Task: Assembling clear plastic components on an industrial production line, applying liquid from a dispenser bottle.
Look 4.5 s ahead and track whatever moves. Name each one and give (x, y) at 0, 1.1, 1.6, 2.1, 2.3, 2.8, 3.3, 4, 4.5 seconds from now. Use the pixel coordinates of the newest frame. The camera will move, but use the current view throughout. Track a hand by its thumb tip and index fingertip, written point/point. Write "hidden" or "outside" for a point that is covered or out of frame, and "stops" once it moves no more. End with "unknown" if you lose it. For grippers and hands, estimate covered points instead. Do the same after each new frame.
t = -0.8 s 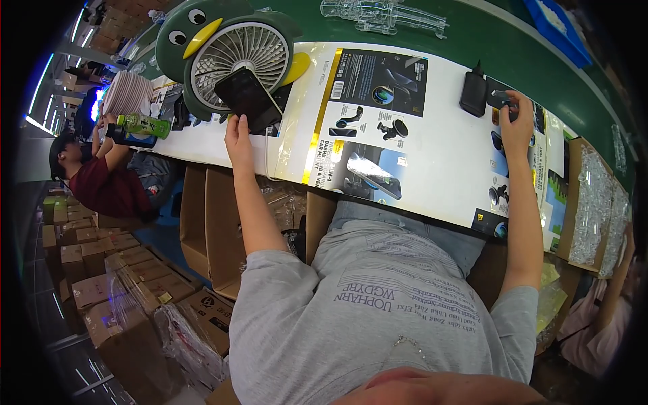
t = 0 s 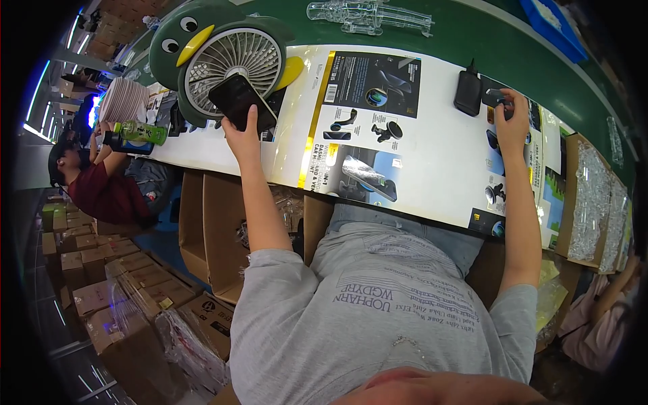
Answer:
left hand: (253, 106)/(237, 108) (227, 117)/(237, 118) (229, 118)/(236, 116) (206, 142)/(204, 138) (284, 109)/(266, 98) (441, 99)/(441, 80) (437, 89)/(433, 74) (427, 81)/(425, 71) (422, 82)/(422, 72)
right hand: (504, 105)/(504, 90) (502, 105)/(502, 91) (503, 104)/(503, 91) (507, 99)/(508, 88) (512, 101)/(512, 90) (513, 99)/(511, 90) (527, 105)/(521, 99) (513, 108)/(508, 106) (507, 109)/(507, 107)

